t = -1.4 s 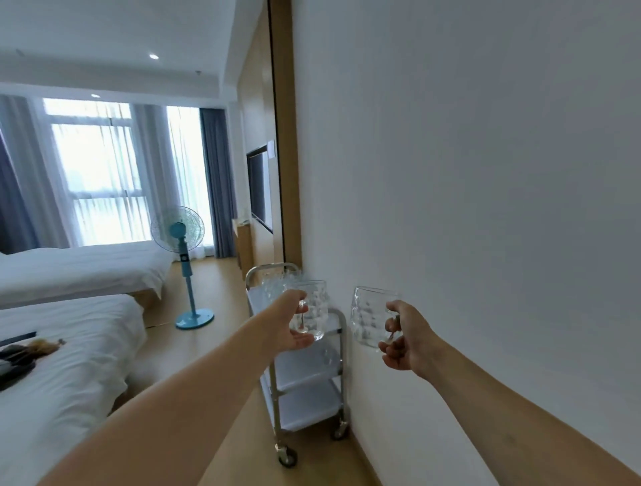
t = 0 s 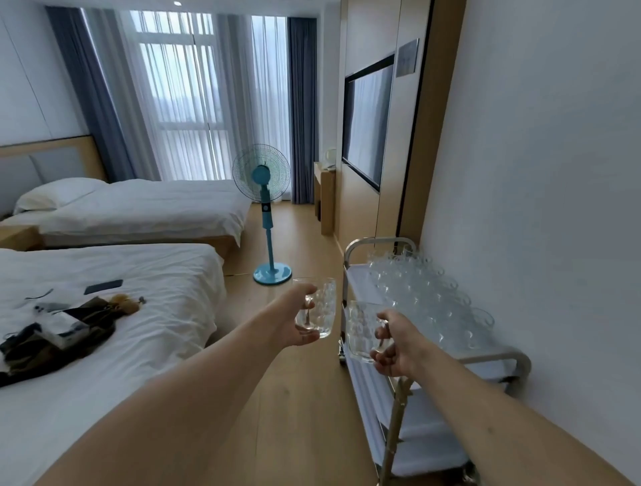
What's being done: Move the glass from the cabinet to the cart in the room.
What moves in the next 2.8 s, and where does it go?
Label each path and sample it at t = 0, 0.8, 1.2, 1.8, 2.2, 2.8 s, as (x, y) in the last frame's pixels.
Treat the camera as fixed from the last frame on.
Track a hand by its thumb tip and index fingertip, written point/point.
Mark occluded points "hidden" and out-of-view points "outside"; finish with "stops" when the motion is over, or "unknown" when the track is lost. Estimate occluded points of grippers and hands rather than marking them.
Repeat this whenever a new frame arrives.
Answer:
clear glass mug: (317, 308) (306, 249) (319, 250) (344, 249) (354, 255) (359, 261)
clear glass mug: (365, 332) (338, 267) (345, 265) (359, 260) (362, 266) (365, 271)
left hand: (319, 292)/(319, 307) (308, 242)/(309, 251) (321, 246)/(320, 252) (344, 248)/(342, 254) (349, 260)/(349, 264) (355, 264)/(352, 263)
right hand: (377, 318)/(380, 337) (343, 257)/(343, 268) (349, 259)/(351, 267) (361, 265)/(358, 268) (361, 275)/(355, 275) (364, 276)/(359, 281)

